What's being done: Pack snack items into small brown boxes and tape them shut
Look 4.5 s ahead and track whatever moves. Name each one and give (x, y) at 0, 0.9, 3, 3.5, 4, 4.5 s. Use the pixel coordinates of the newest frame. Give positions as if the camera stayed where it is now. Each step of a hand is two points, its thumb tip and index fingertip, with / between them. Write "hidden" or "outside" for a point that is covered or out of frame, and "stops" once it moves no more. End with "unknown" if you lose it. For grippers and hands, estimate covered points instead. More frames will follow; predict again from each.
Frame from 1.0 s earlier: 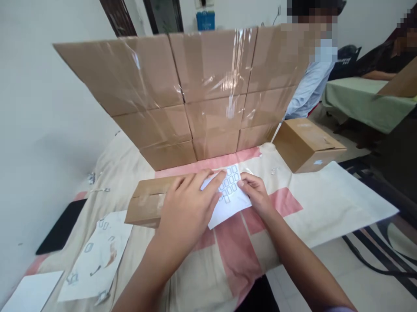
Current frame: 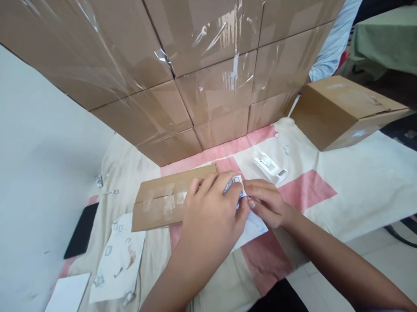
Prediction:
white label sticker sheet: (246, 217) (233, 221) (98, 248) stops
small white label sticker: (238, 181) hidden outside (240, 217) (239, 175) (225, 188)
small brown cardboard box: (169, 199) (169, 199) (169, 199) (169, 199) (175, 195) (177, 193)
left hand: (241, 193)/(243, 189) (224, 186)/(231, 187) outside/(142, 291) (182, 248)/(178, 218) unknown

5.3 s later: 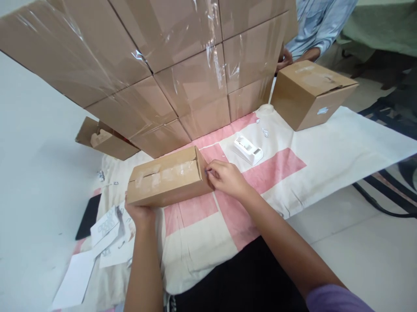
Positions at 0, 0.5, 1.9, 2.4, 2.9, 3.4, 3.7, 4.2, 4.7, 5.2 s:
small white label sticker: (209, 170) (205, 176) stops
left hand: (128, 192)/(137, 187) (136, 185)/(141, 179) (135, 188)/(141, 183) (135, 186)/(140, 180) (137, 187)/(141, 180) (136, 186)/(142, 182) (136, 186)/(142, 181) stops

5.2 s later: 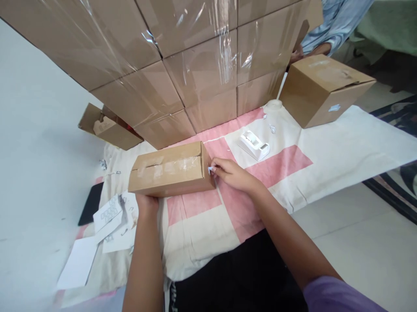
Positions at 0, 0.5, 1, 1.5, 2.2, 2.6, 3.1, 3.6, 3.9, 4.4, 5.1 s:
small white label sticker: (210, 169) (210, 171) (212, 163) (215, 158) (209, 164) (214, 154) (213, 155) (211, 164) (210, 167) (210, 168) (209, 174)
right hand: (213, 169)/(214, 173) (213, 171)/(212, 176) (215, 164)/(213, 168) (213, 157)/(217, 164) (209, 163)/(213, 169) (214, 153)/(212, 163) (213, 154)/(216, 161) (213, 167)/(209, 167) (213, 170)/(209, 170) (211, 168)/(210, 172) (210, 177)/(210, 179)

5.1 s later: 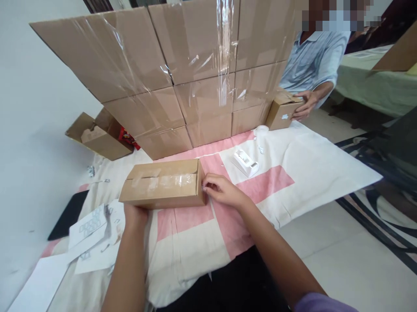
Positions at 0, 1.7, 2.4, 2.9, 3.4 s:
small brown cardboard box: (164, 184) (161, 186) (174, 200) (317, 134) (284, 110)
left hand: (132, 187)/(135, 181) (130, 189)/(134, 183) (137, 192)/(138, 190) (150, 190)/(149, 189) unknown

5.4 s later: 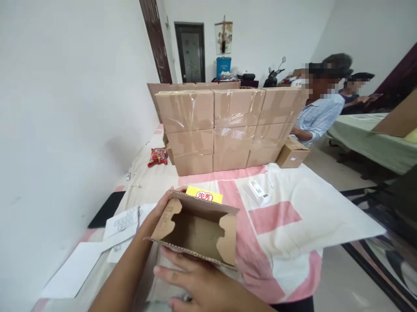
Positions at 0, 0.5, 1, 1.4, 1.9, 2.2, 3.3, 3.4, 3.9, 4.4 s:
small brown cardboard box: (195, 230) (201, 225) (206, 222) (209, 223) (203, 234) (199, 238) (199, 229) (199, 227) (196, 227) (200, 225)
yellow snack box: (204, 196) (204, 196) (198, 189) (198, 181) (206, 189) (192, 192) (192, 221) (194, 222) (198, 224) (201, 221)
right hand: outside/(153, 271) (229, 230)/(214, 202) (199, 190)/(195, 189) (206, 186)/(202, 179) (231, 191)/(230, 164) (215, 202)/(220, 180) (209, 227)/(209, 219) (210, 228)/(210, 219) (218, 230)/(213, 217) (221, 230)/(221, 218)

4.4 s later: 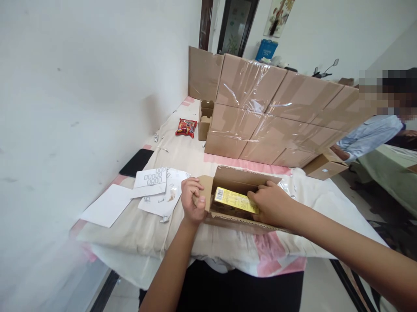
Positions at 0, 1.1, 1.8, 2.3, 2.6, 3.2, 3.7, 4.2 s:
small brown cardboard box: (241, 203) (245, 201) (245, 202) (244, 201) (243, 200) (233, 183) (243, 182) (238, 181)
yellow snack box: (237, 200) (248, 195) hidden hidden hidden hidden hidden hidden
left hand: (202, 196)/(199, 198) (220, 201)/(216, 176) (219, 198)/(227, 188) (229, 211)/(232, 190) (227, 206)/(229, 188) (228, 181)/(226, 169) (243, 190)/(248, 186) (286, 203)/(292, 188)
right hand: (253, 214)/(254, 204) (275, 210)/(286, 185) (283, 207)/(270, 201) (283, 205)/(272, 201) (283, 203)/(270, 199) (298, 192)/(291, 195) (296, 191)/(292, 198) (296, 191)/(289, 194)

